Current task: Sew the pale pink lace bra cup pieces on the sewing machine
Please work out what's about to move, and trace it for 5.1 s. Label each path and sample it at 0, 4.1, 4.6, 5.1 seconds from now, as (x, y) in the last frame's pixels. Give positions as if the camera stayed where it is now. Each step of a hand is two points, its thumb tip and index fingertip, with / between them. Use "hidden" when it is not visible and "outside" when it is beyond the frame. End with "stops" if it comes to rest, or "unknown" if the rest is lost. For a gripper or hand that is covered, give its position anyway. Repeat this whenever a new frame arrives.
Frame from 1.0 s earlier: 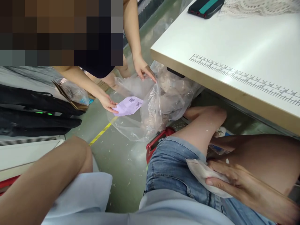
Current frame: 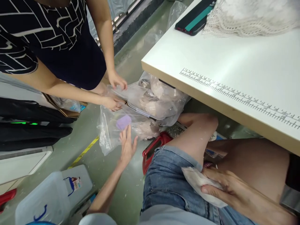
pale pink lace bra cup piece with sheer lining: (202, 186) hidden hidden (184, 147)
left hand: (140, 137)/(137, 125) (160, 110)/(164, 106) (164, 132)/(164, 132) (171, 120)/(177, 122)

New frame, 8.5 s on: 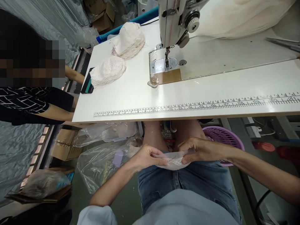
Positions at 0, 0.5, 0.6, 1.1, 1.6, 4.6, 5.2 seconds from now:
pale pink lace bra cup piece with sheer lining: (173, 161) (173, 161) (173, 160) (172, 159) (169, 160) (156, 193) (157, 190)
left hand: (171, 165)/(169, 160) (174, 163)/(172, 161) (173, 164)/(171, 160) (167, 164)/(167, 154) (170, 162)/(168, 160) (145, 200)/(152, 189) (152, 197)/(153, 187)
right hand: (182, 164)/(182, 166) (178, 165)/(180, 164) (177, 162)/(181, 163) (175, 160)/(179, 163) (176, 164)/(179, 165) (164, 192)/(169, 192) (164, 198)/(170, 191)

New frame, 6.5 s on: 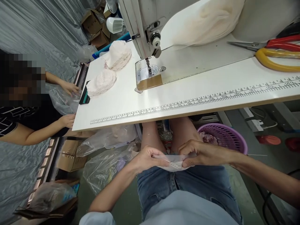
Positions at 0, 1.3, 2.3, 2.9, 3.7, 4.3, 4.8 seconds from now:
pale pink lace bra cup piece with sheer lining: (174, 163) (173, 156) (163, 157) (164, 154) (167, 156) (173, 157) (172, 156)
left hand: (172, 165)/(169, 163) (171, 158)/(168, 158) (161, 159)/(161, 152) (161, 154)/(162, 154) (161, 156)/(160, 156) (171, 158)/(170, 157) (172, 156)/(171, 155)
right hand: (183, 166)/(185, 170) (178, 160)/(184, 164) (164, 157)/(171, 161) (165, 156)/(172, 160) (174, 159)/(177, 162) (177, 161)/(180, 162) (173, 155)/(178, 159)

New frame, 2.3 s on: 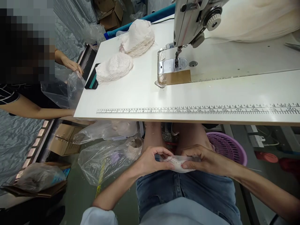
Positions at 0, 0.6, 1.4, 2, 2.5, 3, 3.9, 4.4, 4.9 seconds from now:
pale pink lace bra cup piece with sheer lining: (178, 164) (179, 161) (183, 165) (191, 166) (188, 165) (187, 166) (206, 164) (193, 165) (187, 178)
scissors with red and yellow handles: (293, 47) (293, 47) (293, 47) (293, 47) (293, 47) (293, 47) (293, 47) (293, 47) (255, 121)
left hand: (177, 167)/(174, 158) (177, 161)/(174, 160) (178, 164)/(173, 162) (189, 168)/(184, 165) (189, 165)/(185, 163) (188, 164)/(185, 164) (204, 158)/(193, 159) (195, 163)/(189, 159) (185, 175)/(184, 171)
right hand: (181, 166)/(186, 170) (183, 165)/(188, 169) (195, 170)/(194, 173) (199, 173)/(199, 173) (191, 165)/(195, 169) (189, 164)/(192, 167) (248, 162)/(242, 164) unknown

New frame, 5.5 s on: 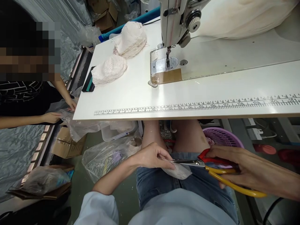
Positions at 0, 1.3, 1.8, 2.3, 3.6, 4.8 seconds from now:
pale pink lace bra cup piece with sheer lining: (178, 170) (180, 168) (176, 158) (172, 162) (171, 162) (163, 162)
scissors with red and yellow handles: (216, 168) (216, 167) (241, 130) (276, 76) stops
left hand: (176, 169)/(176, 166) (179, 165)/(178, 164) (174, 154)/(171, 153) (168, 160)/(165, 156) (167, 167)/(163, 163) (159, 162)/(158, 161)
right hand: (214, 176)/(201, 161) (215, 174)/(209, 164) unknown

